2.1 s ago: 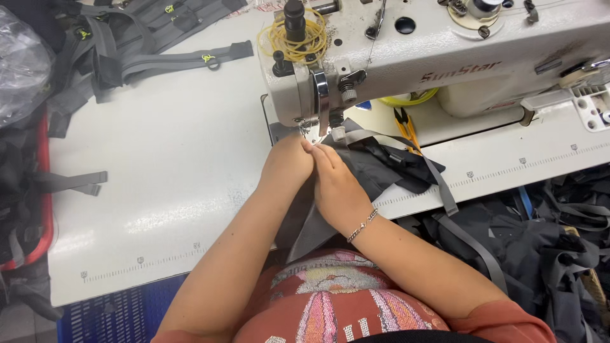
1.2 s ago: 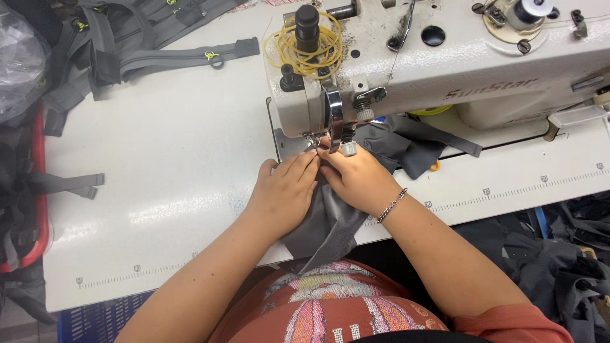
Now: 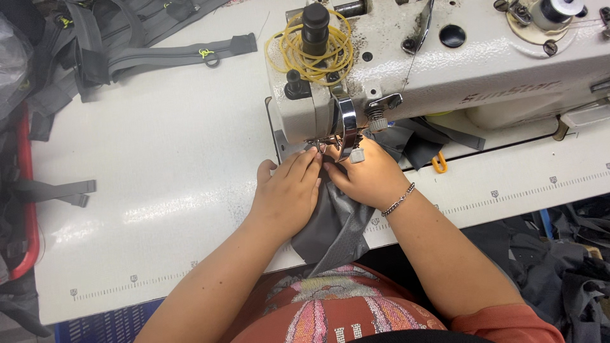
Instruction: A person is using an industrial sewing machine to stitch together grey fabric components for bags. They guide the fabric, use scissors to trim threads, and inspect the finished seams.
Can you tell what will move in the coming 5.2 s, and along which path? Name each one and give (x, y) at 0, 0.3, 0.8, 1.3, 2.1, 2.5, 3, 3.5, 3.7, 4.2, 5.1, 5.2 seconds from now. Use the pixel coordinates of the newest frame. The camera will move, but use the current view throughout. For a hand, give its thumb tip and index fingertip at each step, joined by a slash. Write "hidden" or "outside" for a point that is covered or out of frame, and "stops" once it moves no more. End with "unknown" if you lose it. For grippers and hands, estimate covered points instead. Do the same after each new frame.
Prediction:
grey fabric bag panel with strap: (335, 208) (336, 207) (335, 209) (335, 208) (334, 206) (336, 204) (333, 197) (333, 203) (328, 202) (333, 192) (302, 228) (319, 252)
left hand: (318, 183)/(317, 163) (319, 182)/(318, 163) (319, 181)/(319, 163) (317, 185)/(319, 168) (317, 183)/(316, 169) (315, 179)/(314, 167) (312, 175)/(312, 165) (308, 174)/(316, 161) (306, 178)/(318, 163) (308, 226)/(318, 202) outside/(319, 333) outside
right hand: (326, 167)/(321, 152) (327, 165)/(323, 152) (326, 163)/(327, 154) (329, 170)/(325, 160) (327, 168)/(325, 159) (324, 162)/(323, 157) (323, 159)/(322, 152) (321, 160)/(320, 159) (347, 181)/(359, 187) (338, 226)/(349, 236) (333, 197)/(358, 200) (348, 204)/(360, 191)

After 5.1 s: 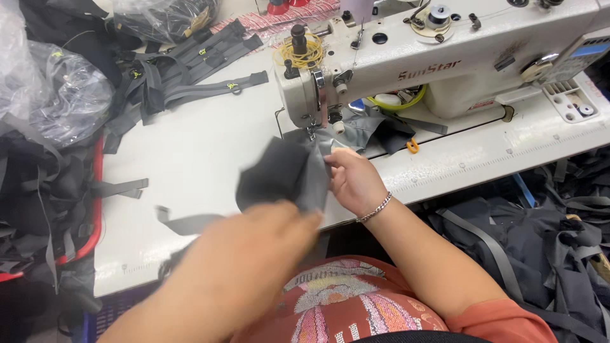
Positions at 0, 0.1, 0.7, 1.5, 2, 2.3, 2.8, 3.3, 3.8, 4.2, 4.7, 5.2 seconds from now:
grey fabric bag panel with strap: (300, 173) (315, 196) (314, 184) (321, 194) (321, 193) (330, 182) (340, 177) (340, 178) (352, 161) (320, 192) (324, 188) (325, 190)
left hand: (276, 274)/(314, 232) (314, 308)/(332, 291) (385, 268)/(401, 268) (294, 211)/(310, 202) (322, 165)/(329, 154) (324, 176)/(327, 162) (327, 180)/(324, 166) (327, 184)/(323, 166) (316, 187)/(322, 177) (319, 174)/(309, 182) (309, 169)/(315, 159) (320, 166)/(312, 166)
right hand: (325, 163)/(343, 163) (337, 169)/(345, 160) (332, 183)/(318, 173) (330, 184)/(320, 172) (326, 196)/(317, 173) (333, 177)/(330, 175) (351, 169)/(363, 164) (350, 157)/(356, 140) (321, 171)/(304, 166) (328, 174)/(319, 155) (332, 168)/(319, 157) (329, 170)/(323, 164)

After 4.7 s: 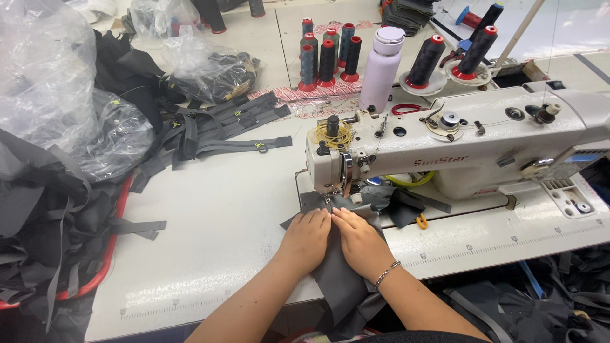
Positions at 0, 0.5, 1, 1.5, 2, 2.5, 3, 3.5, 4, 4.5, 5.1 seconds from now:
grey fabric bag panel with strap: (335, 252) (336, 255) (335, 254) (336, 259) (338, 254) (335, 245) (331, 241) (328, 238) (328, 238) (329, 243) (335, 248)
left hand: (323, 233)/(329, 223) (334, 231)/(326, 229) (332, 238)/(327, 223) (332, 234)/(328, 221) (332, 235)/(326, 222) (329, 224)/(324, 213) (326, 216)/(321, 208) (324, 208)/(319, 200) (322, 207)/(319, 197) (322, 205)/(320, 193) (329, 259)/(326, 234)
right hand: (345, 234)/(333, 222) (341, 236)/(336, 229) (339, 238)/(333, 228) (342, 244)/(336, 226) (346, 241)/(337, 224) (343, 232)/(335, 216) (341, 229)/(336, 212) (339, 220)/(336, 205) (337, 214)/(335, 204) (334, 215)/(335, 203) (344, 273)/(344, 242)

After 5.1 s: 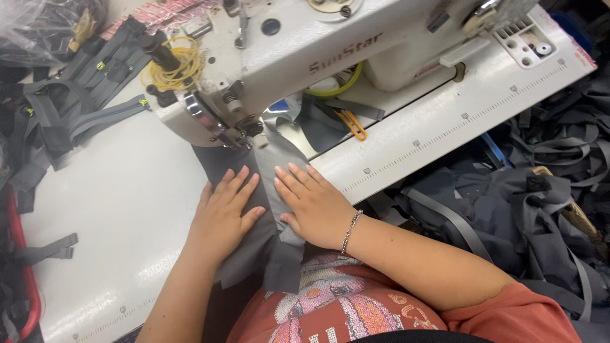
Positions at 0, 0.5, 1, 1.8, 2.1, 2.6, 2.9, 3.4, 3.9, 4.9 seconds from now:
grey fabric bag panel with strap: (269, 195) (276, 186) (265, 181) (261, 182) (256, 184) (256, 202) (254, 202) (249, 196) (258, 206) (278, 204)
left hand: (264, 210)/(256, 182) (273, 198)/(260, 181) (269, 197)/(262, 180) (265, 198)/(259, 181) (263, 213)/(258, 193) (231, 191)/(201, 175) (220, 211)/(225, 208) (210, 232)/(217, 226) (232, 196)/(237, 177) (234, 215)/(250, 200)
right hand: (284, 220)/(276, 186) (292, 202)/(291, 187) (275, 201)/(264, 175) (274, 199)/(261, 176) (276, 212)/(263, 189) (267, 256)/(266, 245) (258, 247)/(252, 241) (252, 234)/(251, 219) (262, 191)/(252, 169) (297, 226)/(300, 221)

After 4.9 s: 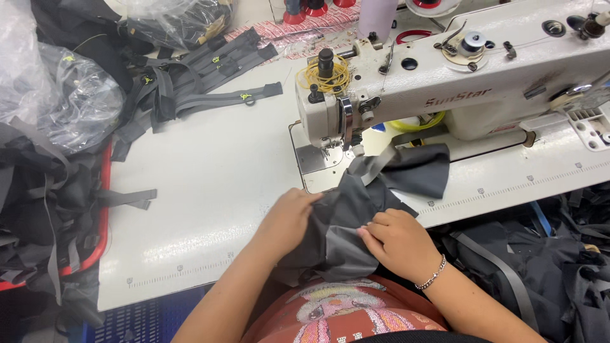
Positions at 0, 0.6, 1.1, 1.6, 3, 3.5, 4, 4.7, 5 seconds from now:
grey fabric bag panel with strap: (348, 212) (295, 187) (253, 167) (262, 166) (245, 177) (237, 167) (239, 194) (260, 160) (262, 165)
orange thread snips: (419, 160) (419, 160) (419, 160) (419, 160) (415, 164) (252, 199) (219, 230) (251, 167) (243, 162)

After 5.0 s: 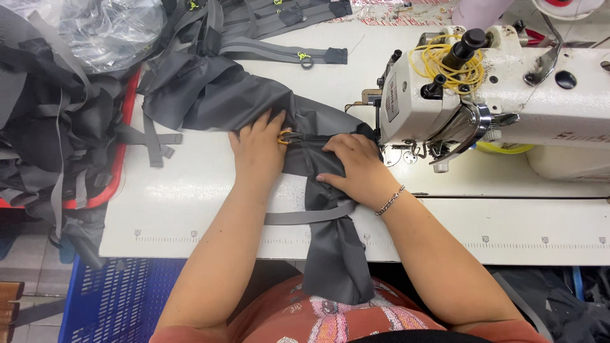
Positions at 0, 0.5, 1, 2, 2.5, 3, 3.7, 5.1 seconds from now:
grey fabric bag panel with strap: (305, 143) (302, 141) (291, 129) (286, 133) (284, 135) (285, 135) (285, 132) (285, 153)
orange thread snips: (290, 137) (287, 135) hidden hidden hidden (307, 160) (299, 159) (260, 139)
left hand: (286, 135)/(282, 120) (284, 133)/(281, 120) (318, 164)/(314, 149) (321, 165)/(315, 150) (321, 166)/(317, 152) (299, 154)/(313, 152) (312, 162)/(302, 150) (261, 146)/(273, 132)
right hand: (320, 181)/(325, 155) (306, 183)/(321, 165) (336, 153)/(333, 149) (332, 154)/(328, 148) (328, 154)/(325, 147) (319, 159)/(317, 152) (333, 159)/(326, 144) (333, 167)/(321, 160)

